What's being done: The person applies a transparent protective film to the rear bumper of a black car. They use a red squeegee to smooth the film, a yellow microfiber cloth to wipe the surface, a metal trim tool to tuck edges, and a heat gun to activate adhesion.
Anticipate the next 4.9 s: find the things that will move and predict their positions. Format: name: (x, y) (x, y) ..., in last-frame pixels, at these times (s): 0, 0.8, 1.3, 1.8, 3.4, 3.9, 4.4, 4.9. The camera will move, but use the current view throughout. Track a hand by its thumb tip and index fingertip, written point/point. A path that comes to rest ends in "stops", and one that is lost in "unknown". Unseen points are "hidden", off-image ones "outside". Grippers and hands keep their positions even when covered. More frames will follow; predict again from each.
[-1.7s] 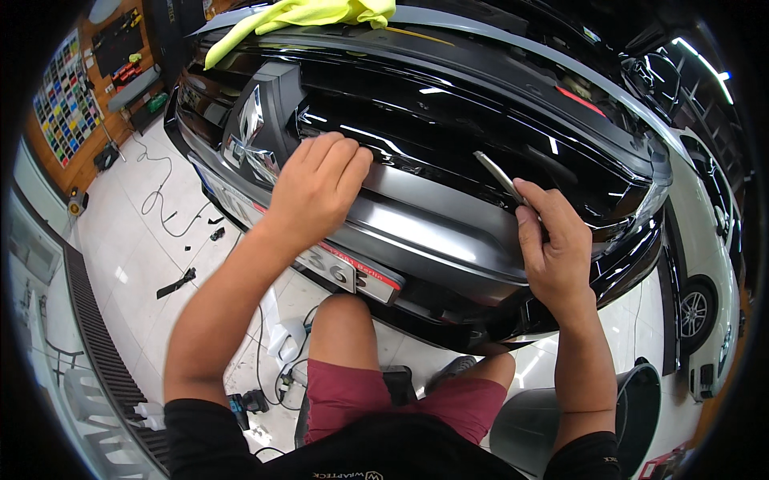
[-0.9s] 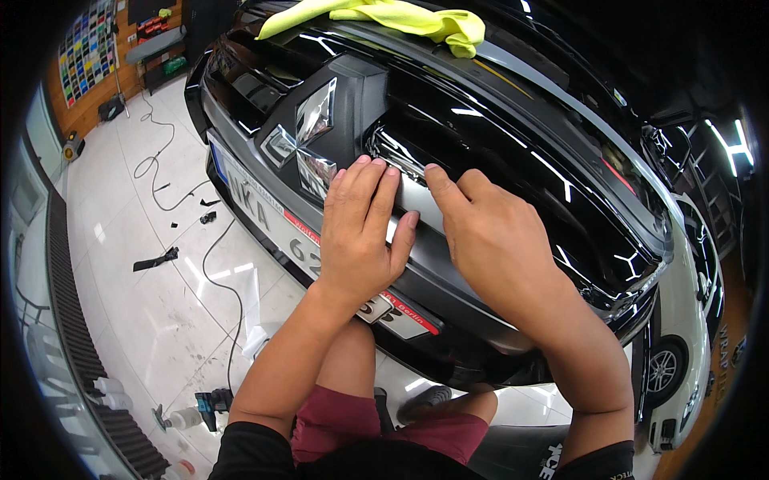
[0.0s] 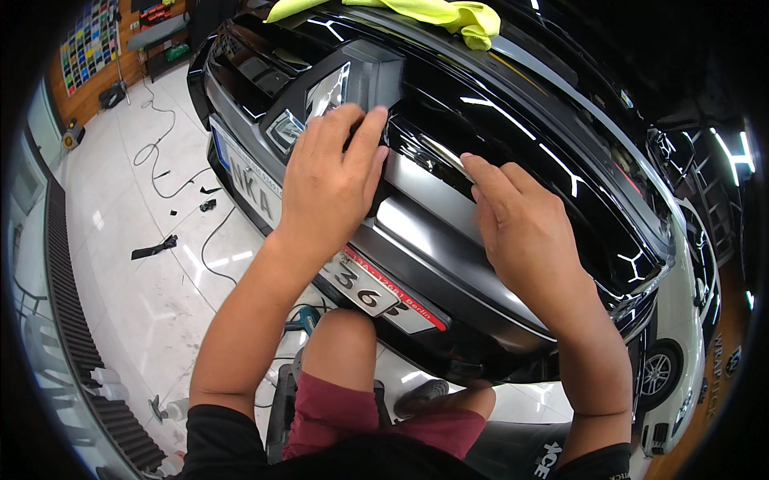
silver utility knife: (452, 160) (432, 158) (460, 153) (485, 154) (467, 183) (460, 182) (471, 191) (487, 204)
thin black vinyl strip: hidden hidden (411, 149) (412, 152) (418, 161) (418, 161) (416, 163) (417, 170)
left hand: (376, 150)/(387, 119) (369, 171)/(390, 144) (371, 165)/(397, 138) (375, 150)/(396, 131) (404, 173)/(401, 161) (401, 169)/(397, 165) (400, 169)/(397, 164) (391, 180)/(388, 174)
right hand: (480, 207)/(471, 162) (467, 207)/(459, 166) (483, 196)/(475, 158) (504, 191)/(499, 157) (500, 230)/(493, 194) (496, 230)/(487, 192) (506, 245)/(495, 198) (515, 250)/(508, 208)

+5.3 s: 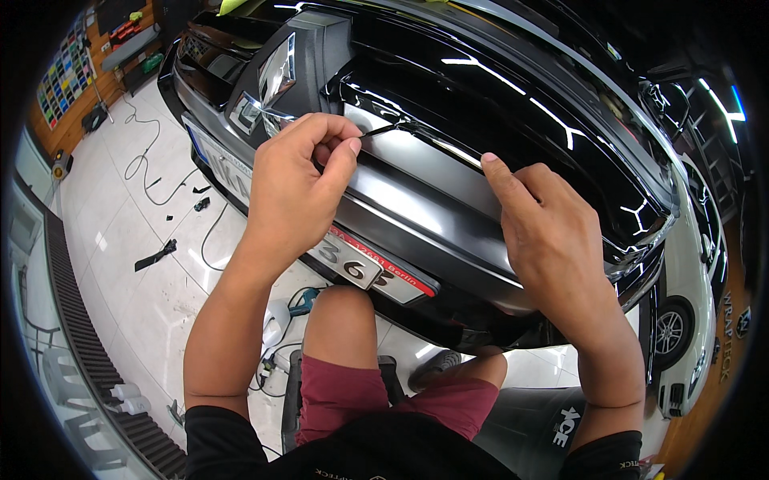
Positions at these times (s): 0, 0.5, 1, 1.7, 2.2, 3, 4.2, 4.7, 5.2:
silver utility knife: (467, 157) (485, 169) (502, 169) (463, 146) (457, 154) (480, 168) (524, 197) (534, 208) (551, 218)
thin black vinyl strip: (380, 130) (381, 130) (392, 132) (399, 131) (399, 131) (397, 132) (395, 137) stops
left hand: (352, 144)/(350, 139) (352, 144)/(350, 139) (360, 160)/(360, 150) (378, 130)/(373, 136) (380, 134)/(376, 137) (381, 140)/(376, 144) (376, 153)/(369, 154) (367, 153)/(361, 152) (365, 155)/(357, 155)
right hand: (511, 210)/(492, 160) (527, 224)/(510, 172) (534, 216)/(527, 178) (507, 200)/(492, 151) (504, 205)/(483, 159) (523, 223)/(504, 171) (561, 249)/(545, 200) (568, 258)/(556, 210) (580, 261)/(571, 219)

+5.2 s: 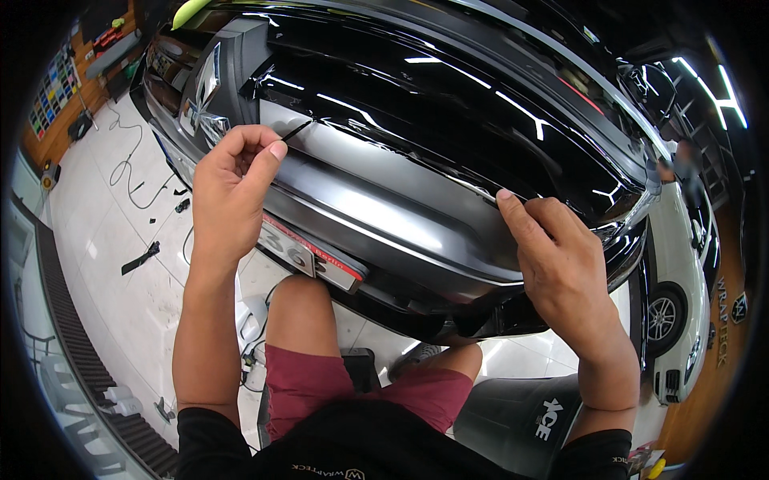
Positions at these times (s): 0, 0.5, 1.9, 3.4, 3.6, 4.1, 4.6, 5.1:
silver utility knife: (483, 193) (500, 202) (525, 210) (571, 322) (566, 324) (564, 357) (621, 315) (609, 268)
thin black vinyl strip: (305, 125) (302, 127) (326, 135) (422, 188) (410, 212) (358, 369) (226, 305) hidden
left hand: (282, 145)/(279, 146) (278, 145)/(277, 146) (414, 199)/(441, 175) (354, 352)/(355, 346) (364, 366)/(365, 359) (349, 369)/(339, 365) (204, 298)/(204, 287) (228, 259)/(237, 272)
right hand: (526, 241)/(504, 193) (537, 246)/(519, 201) (564, 251)/(551, 214) (554, 353)/(564, 335) (550, 357)/(559, 338) (565, 373)/(548, 365) (613, 325)/(610, 309) (613, 276)/(610, 264)

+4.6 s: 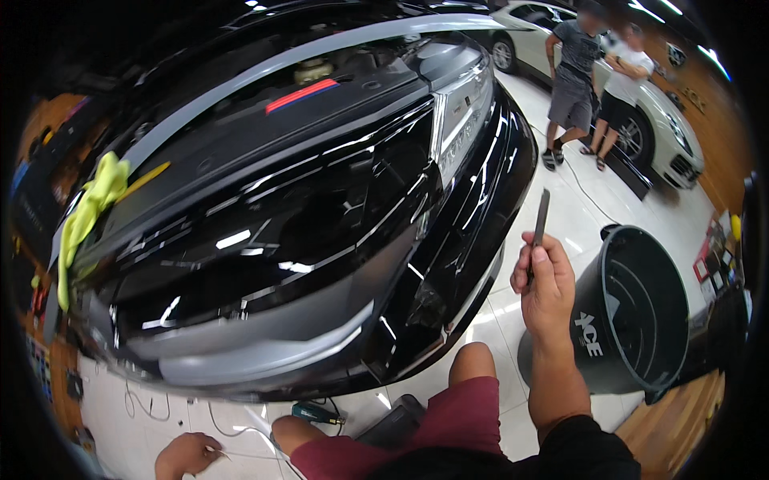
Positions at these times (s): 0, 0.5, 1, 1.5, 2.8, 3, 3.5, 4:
silver utility knife: (540, 228) (471, 208) hidden hidden (413, 260) (444, 287) (396, 244) (403, 238)
left hand: (224, 461)/(222, 454) (199, 434)/(209, 438) outside/(163, 476) (121, 423)/(123, 425) (430, 155)/(436, 154) (414, 185)/(427, 178) (417, 192)/(433, 180) (421, 184)/(437, 178)
right hand: (537, 247)/(521, 234) (479, 214)/(471, 201) (525, 198)/(546, 198) (487, 207)/(501, 207) (384, 289)/(395, 281) (406, 308)/(424, 294) (368, 274)/(398, 259) (379, 267)/(406, 253)

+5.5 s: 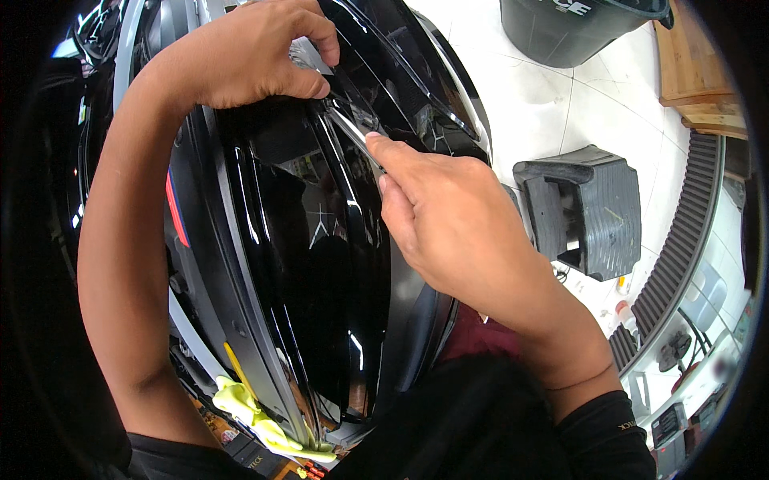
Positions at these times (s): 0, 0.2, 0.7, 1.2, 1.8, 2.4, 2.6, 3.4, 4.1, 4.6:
silver utility knife: (358, 137) (362, 144) (376, 178) (388, 198) (392, 233) (392, 254) (389, 259) (391, 293) (389, 322) (392, 327)
left hand: (314, 90)/(309, 57) (315, 85)/(309, 55) (318, 85)/(318, 54) (366, 133)/(352, 76) (346, 167)/(346, 168) (335, 178)/(348, 177) (368, 188)/(364, 174) (402, 218)/(392, 182) (394, 201)/(393, 171) (386, 281)/(387, 283)
right hand: (386, 192)/(384, 144) (396, 198)/(386, 159) (408, 231)/(396, 187) (411, 244)/(402, 202) (406, 282)/(410, 254) (400, 295)/(407, 271) (400, 303)/(406, 279) (394, 330)/(405, 311) (389, 354)/(400, 331) (395, 358)/(408, 339)

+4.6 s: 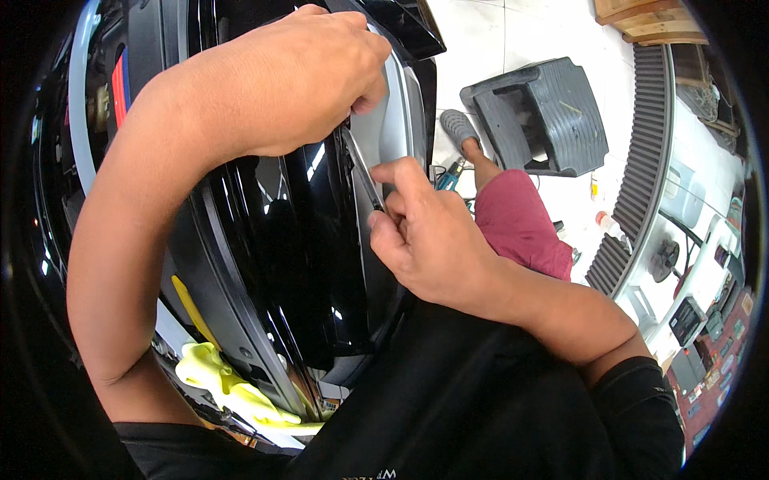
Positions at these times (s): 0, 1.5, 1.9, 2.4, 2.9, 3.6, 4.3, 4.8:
silver utility knife: (363, 172) (363, 185) (367, 189) (368, 197) (371, 208) (402, 104) (354, 77) outside
thin black vinyl strip: hidden hidden hidden hidden hidden hidden (358, 111) outside
left hand: (344, 103)/(345, 106) (344, 107)/(338, 95) (331, 126)/(331, 105) (344, 120)/(351, 107) (326, 139)/(333, 104) (219, 66)/(212, 60) (230, 167)/(227, 157) (242, 160)/(235, 149)
right hand: (377, 218)/(387, 184) (369, 227)/(383, 199) (376, 234)/(384, 198) (377, 239)/(387, 205) (377, 254)/(387, 221) (408, 136)/(405, 129) (355, 113)/(368, 108) outside

